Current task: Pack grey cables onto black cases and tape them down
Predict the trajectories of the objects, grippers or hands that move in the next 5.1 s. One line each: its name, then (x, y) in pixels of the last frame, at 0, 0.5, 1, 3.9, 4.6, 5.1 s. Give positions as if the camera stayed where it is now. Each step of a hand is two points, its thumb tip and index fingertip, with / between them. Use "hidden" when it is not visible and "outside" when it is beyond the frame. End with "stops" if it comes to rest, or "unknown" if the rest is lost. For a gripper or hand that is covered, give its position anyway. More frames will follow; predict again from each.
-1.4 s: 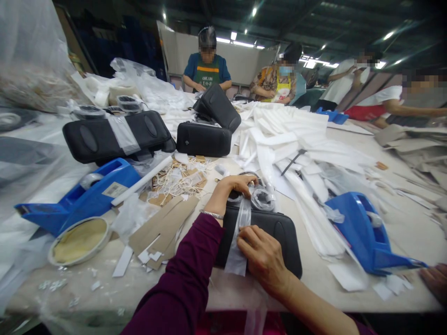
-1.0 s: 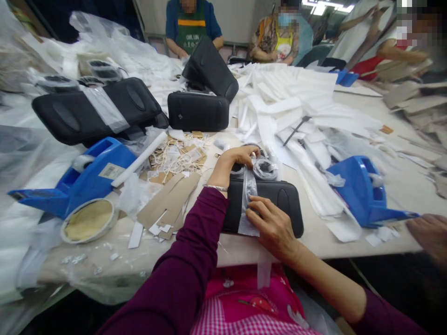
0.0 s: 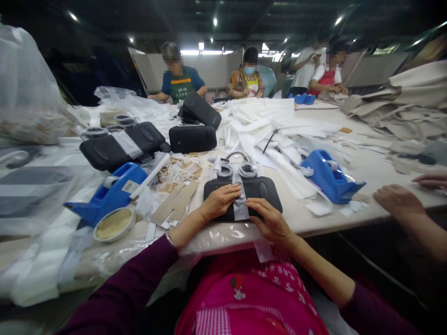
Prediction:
left hand: (234, 202)/(243, 197) (237, 210)/(245, 201) (239, 210)/(248, 199) (235, 205)/(244, 197) stops
right hand: (256, 218)/(246, 211) (270, 248)/(253, 242) (258, 265)/(242, 260) (305, 159)/(306, 160) unknown

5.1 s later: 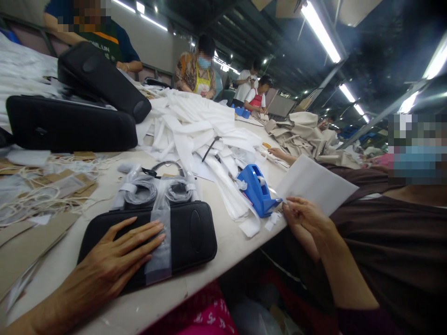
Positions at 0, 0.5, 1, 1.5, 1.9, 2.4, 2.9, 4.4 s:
black case with coiled grey cables: (150, 240) (150, 240) (150, 240) (150, 240) (150, 240) (150, 240) (150, 240) (160, 246)
left hand: (145, 257)/(166, 242) (143, 258)/(165, 243) (142, 263)/(161, 245) (143, 263)/(161, 244) (144, 262)/(162, 244) (143, 260)/(161, 244) (140, 260)/(160, 243) (116, 226)/(120, 218)

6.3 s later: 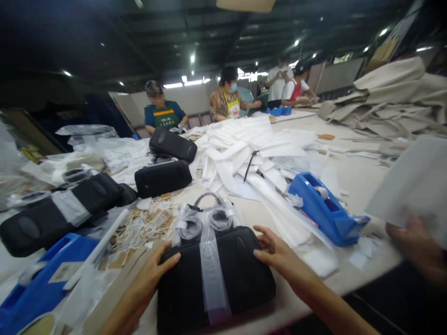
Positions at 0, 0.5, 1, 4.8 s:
black case with coiled grey cables: (215, 273) (209, 250) (214, 258) (218, 280)
translucent plastic strip: (212, 272) (208, 248) (213, 256) (215, 274)
left hand: (176, 251)/(173, 242) (172, 266)/(167, 247) (174, 266)/(172, 249) (161, 273)/(163, 265)
right hand: (253, 252)/(251, 230) (245, 261)/(240, 219) (210, 181)/(205, 183) (254, 258)/(256, 240)

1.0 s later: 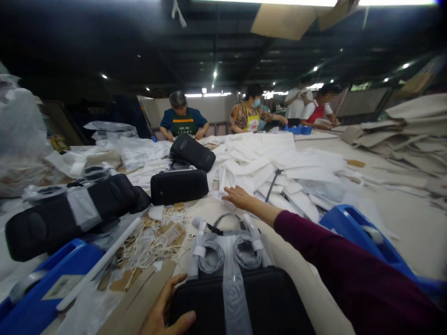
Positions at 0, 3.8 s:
black case with coiled grey cables: (236, 300) outside
translucent plastic strip: (234, 296) (240, 334)
left hand: (192, 309)/(186, 278) (179, 323)/(178, 304)
right hand: (231, 197)/(224, 198) (296, 317)/(291, 284)

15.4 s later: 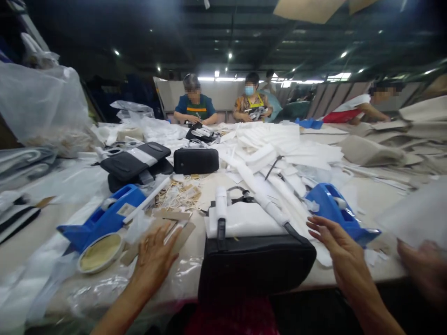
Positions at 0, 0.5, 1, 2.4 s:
black case with coiled grey cables: (253, 247) (252, 247) (238, 231) (238, 226)
left hand: (167, 243)/(171, 225) (212, 229)/(212, 223) unknown

